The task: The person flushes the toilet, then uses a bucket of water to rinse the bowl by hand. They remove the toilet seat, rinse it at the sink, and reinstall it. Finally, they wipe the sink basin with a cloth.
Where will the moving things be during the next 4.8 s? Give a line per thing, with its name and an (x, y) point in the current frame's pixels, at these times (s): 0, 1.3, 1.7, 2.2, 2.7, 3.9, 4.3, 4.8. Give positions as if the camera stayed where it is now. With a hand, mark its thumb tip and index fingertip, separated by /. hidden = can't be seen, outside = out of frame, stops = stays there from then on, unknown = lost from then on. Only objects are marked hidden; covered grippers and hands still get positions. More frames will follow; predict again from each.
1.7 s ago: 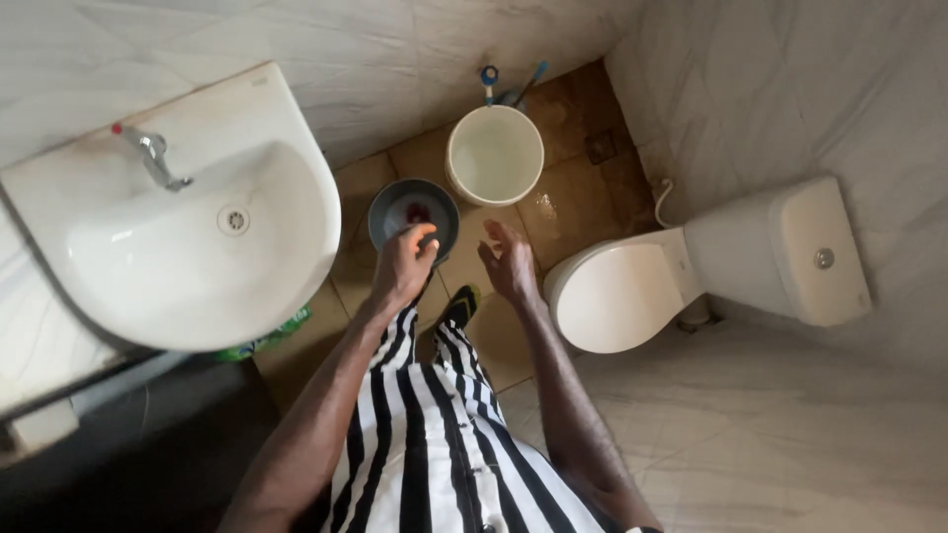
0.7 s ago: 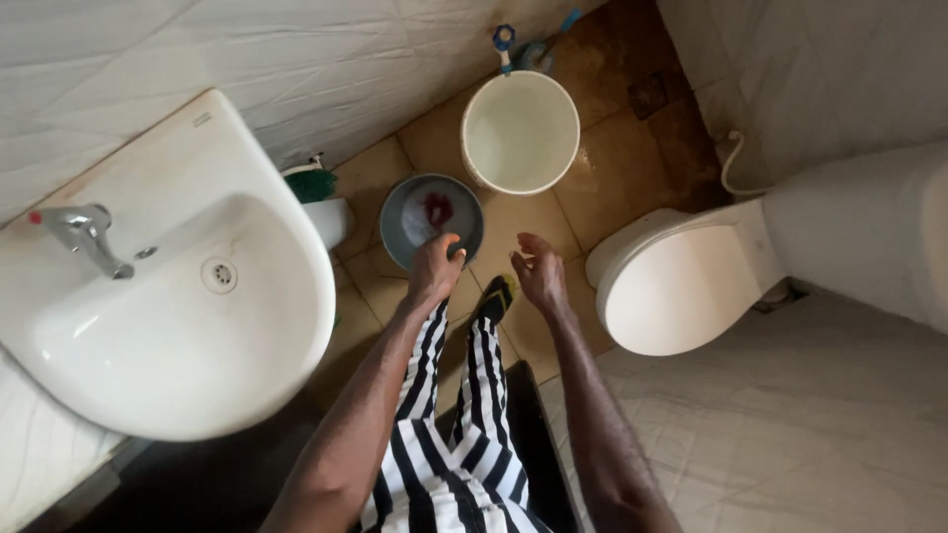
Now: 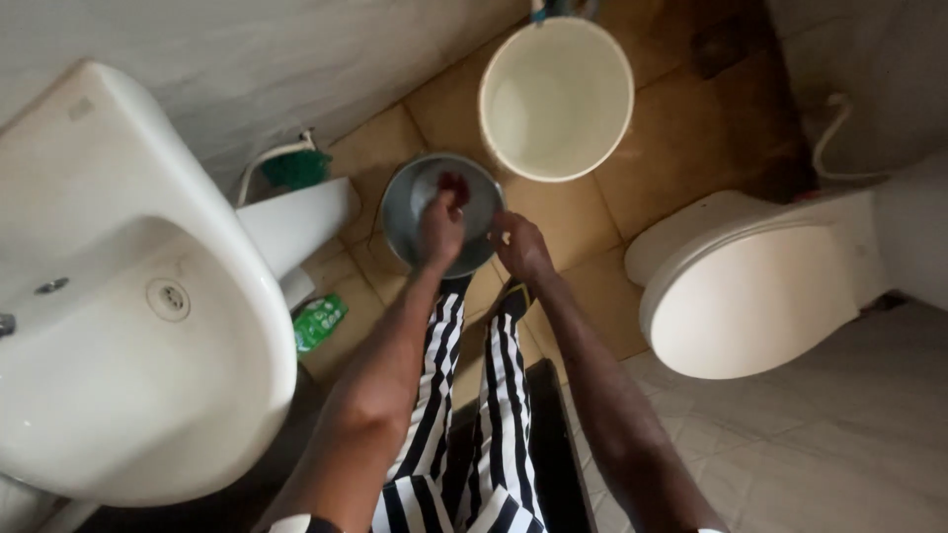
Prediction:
grey plastic bucket: (441, 213) (434, 208) (496, 243) (561, 240) stops
red cloth: (455, 188) (455, 188) (455, 188) (455, 188) (455, 188) (455, 188) (545, 229) (518, 257)
left hand: (457, 208)/(452, 194) (396, 218)/(389, 207) (430, 245)/(428, 240) (495, 220)/(504, 203) (508, 233)/(504, 218) (504, 270)/(494, 258) (522, 286)/(514, 279) (527, 279)/(520, 273)
right hand: (493, 239)/(495, 226) (488, 225)/(493, 223) (545, 270)/(544, 262) (583, 276)/(588, 264) (580, 268)/(602, 258) (533, 252)/(533, 239) (534, 248)/(531, 230) (511, 268)/(517, 271)

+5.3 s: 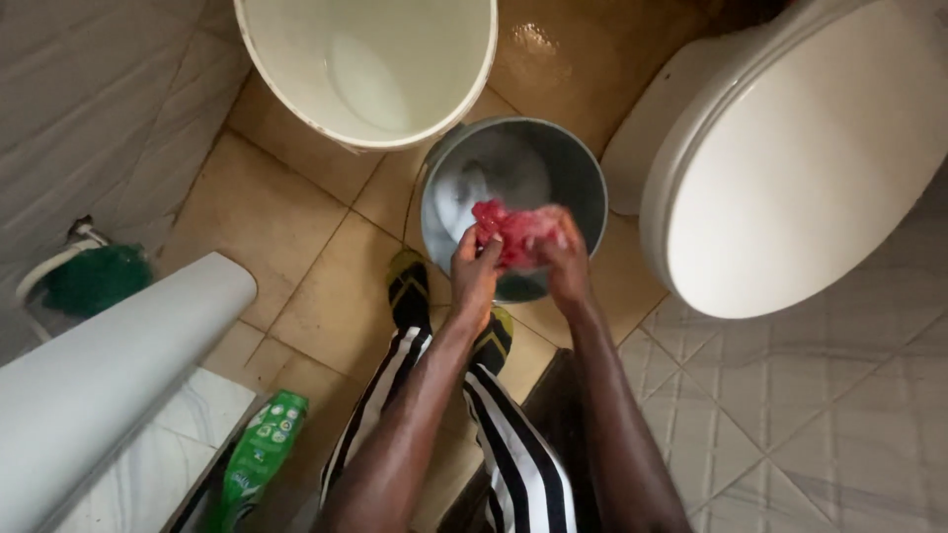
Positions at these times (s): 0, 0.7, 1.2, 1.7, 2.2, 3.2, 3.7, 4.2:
red cloth: (517, 234) (526, 278) hidden hidden hidden hidden hidden hidden
left hand: (495, 234)/(497, 224) (514, 279)/(520, 260) (509, 443)/(506, 372) unknown
right hand: (531, 251)/(532, 218) (544, 205)/(536, 201) (641, 211)/(559, 223) unknown

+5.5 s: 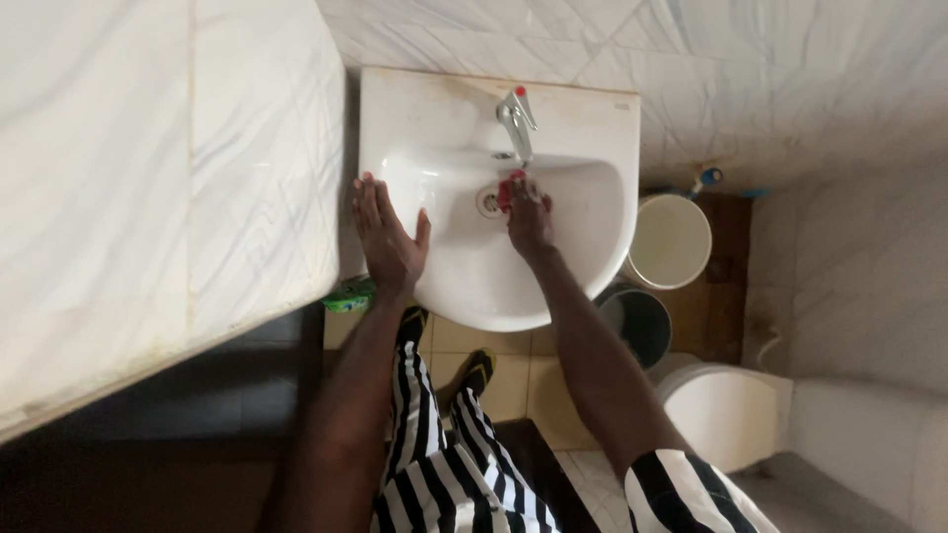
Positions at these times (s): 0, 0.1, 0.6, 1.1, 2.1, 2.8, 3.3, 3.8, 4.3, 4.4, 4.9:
red cloth: (514, 191) (519, 199) (518, 192) (482, 197) (521, 216) (522, 196) (523, 203) (526, 215) (487, 183) (469, 189) (593, 266)
right hand: (515, 209)/(516, 179) (526, 218)/(518, 183) (524, 212)/(522, 181) (493, 218)/(474, 189) (528, 241)/(517, 211) (529, 222)/(520, 189) (532, 225)/(518, 202) (531, 233)/(519, 208) (492, 203)/(494, 176) (479, 197)/(461, 183) (583, 271)/(592, 270)

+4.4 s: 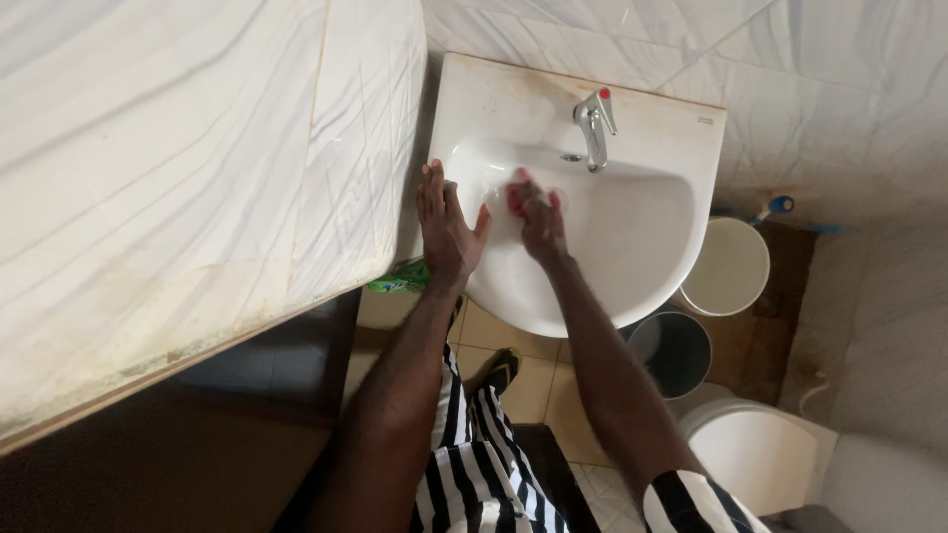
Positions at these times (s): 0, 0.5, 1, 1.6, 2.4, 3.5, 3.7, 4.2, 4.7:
red cloth: (521, 195) (643, 291) (628, 261) (565, 231) (594, 259) (643, 277) (653, 260) (694, 162) (673, 244)
right hand: (530, 205)/(513, 189) (632, 295)/(641, 294) (626, 241)/(625, 268) (573, 266)/(560, 239) (603, 284)/(588, 270) (639, 280)/(651, 277) (648, 251)/(675, 252) (703, 147)/(709, 155) (682, 236)/(691, 242)

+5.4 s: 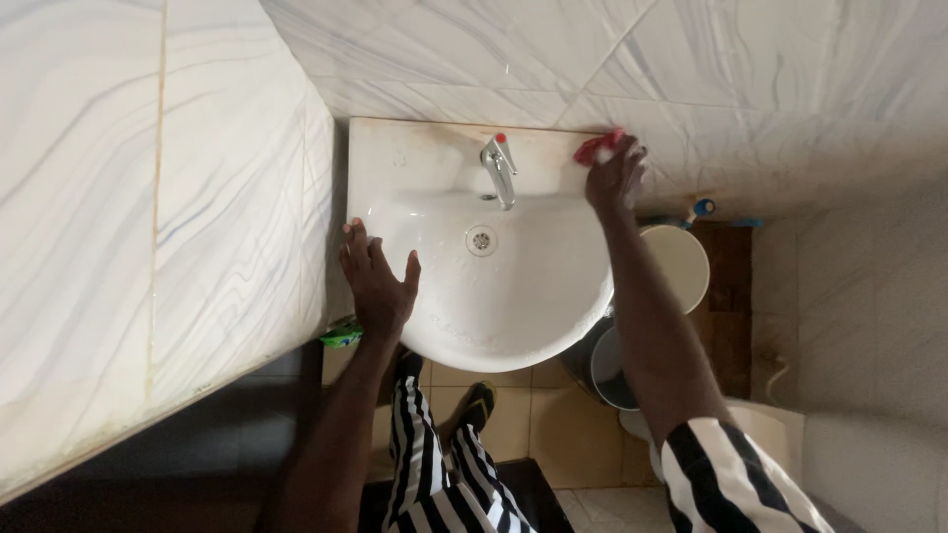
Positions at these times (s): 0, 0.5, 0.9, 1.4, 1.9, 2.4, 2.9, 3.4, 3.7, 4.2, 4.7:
red cloth: (598, 148) (579, 138) (564, 136) (545, 133) (591, 159) (528, 145) (596, 132) (572, 138) (561, 130) (558, 160) (525, 142)
right hand: (595, 153)/(636, 134) (561, 143)/(601, 127) (573, 149)/(579, 140) (552, 150)/(552, 133) (605, 158)/(602, 151) (526, 166)/(525, 153) (596, 149)/(612, 126) (577, 150)/(583, 133) (563, 139)/(569, 126) (578, 167)/(574, 153) (529, 171)/(521, 150)

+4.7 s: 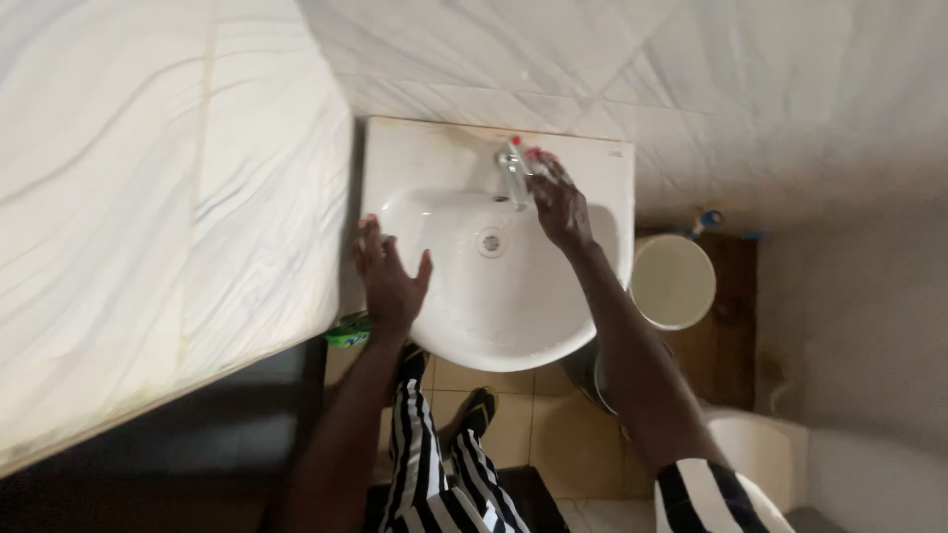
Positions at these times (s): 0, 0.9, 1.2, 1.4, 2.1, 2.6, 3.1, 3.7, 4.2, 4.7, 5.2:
red cloth: (539, 157) (596, 169) (579, 147) (545, 153) (590, 174) (505, 311) (525, 317) (419, 292) (425, 317) stops
left hand: (422, 251)/(389, 238) (431, 249)/(396, 236) (434, 251)/(400, 238) (431, 251)/(398, 237) (428, 248)/(397, 235) (422, 252)/(395, 243) (414, 253)/(390, 242) (398, 251)/(384, 234) (388, 211)/(377, 203) (379, 184)/(385, 221) (385, 173)/(383, 208)
right hand: (542, 185)/(535, 164) (609, 187)/(605, 170) (570, 170)/(570, 146) (544, 181)/(543, 162) (600, 205)/(593, 176) (521, 319)/(534, 325) (563, 308)/(575, 298) (402, 323)/(414, 307) (443, 362)/(417, 336) (347, 291)/(358, 258) (454, 363)/(429, 337)

